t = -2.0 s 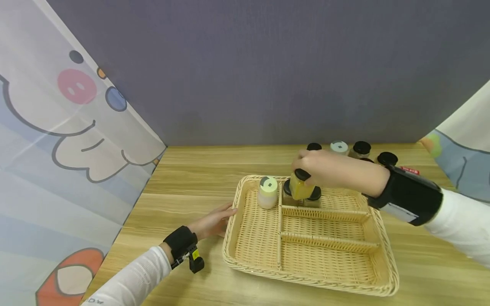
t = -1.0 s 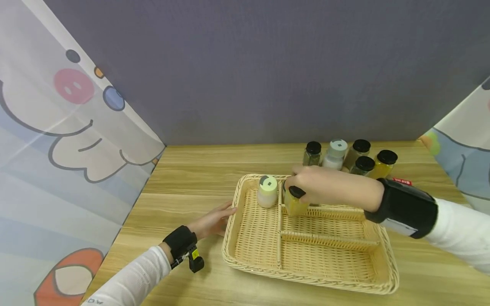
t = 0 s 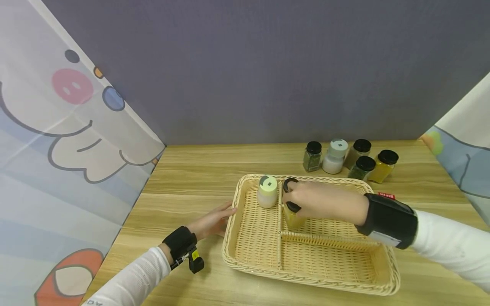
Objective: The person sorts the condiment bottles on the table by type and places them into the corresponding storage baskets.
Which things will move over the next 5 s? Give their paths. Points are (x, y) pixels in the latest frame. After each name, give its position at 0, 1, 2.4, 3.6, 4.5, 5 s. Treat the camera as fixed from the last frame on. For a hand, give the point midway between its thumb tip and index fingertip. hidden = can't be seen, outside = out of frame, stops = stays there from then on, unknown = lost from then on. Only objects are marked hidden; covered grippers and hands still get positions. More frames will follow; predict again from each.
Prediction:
right hand: (292, 221) (290, 221) (287, 224) (287, 222) (301, 206) (317, 190)

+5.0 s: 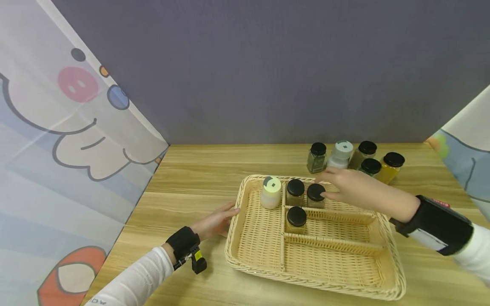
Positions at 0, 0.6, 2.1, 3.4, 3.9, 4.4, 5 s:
right hand: (321, 192) (340, 177) (367, 163) (367, 169) (368, 170) (372, 163) (376, 156)

